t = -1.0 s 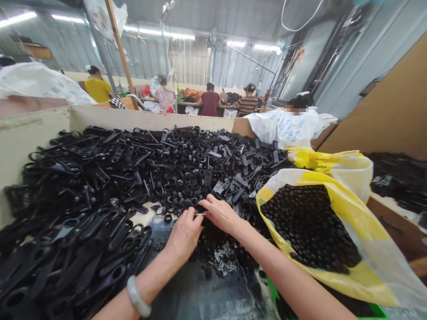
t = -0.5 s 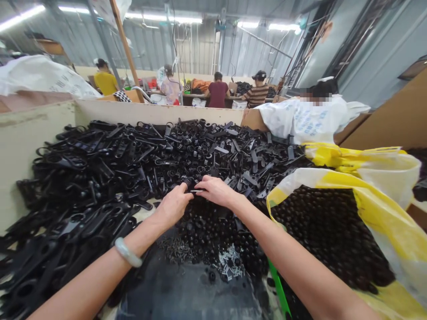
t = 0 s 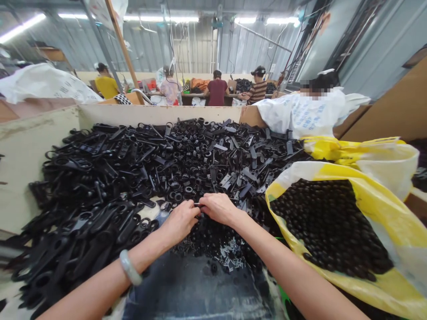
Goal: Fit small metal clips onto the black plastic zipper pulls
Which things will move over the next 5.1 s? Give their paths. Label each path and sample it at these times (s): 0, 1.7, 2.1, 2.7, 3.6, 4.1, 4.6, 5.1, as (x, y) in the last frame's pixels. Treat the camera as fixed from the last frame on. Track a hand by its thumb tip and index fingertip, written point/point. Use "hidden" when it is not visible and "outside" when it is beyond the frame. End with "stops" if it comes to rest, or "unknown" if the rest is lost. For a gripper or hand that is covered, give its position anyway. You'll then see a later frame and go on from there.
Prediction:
right hand: (202, 208)/(203, 207) (298, 267)/(293, 260) (282, 269)/(274, 266) (239, 250)/(237, 252) (216, 212)/(214, 210) (220, 221)/(217, 218) (258, 255)/(254, 242) (254, 253)/(258, 247)

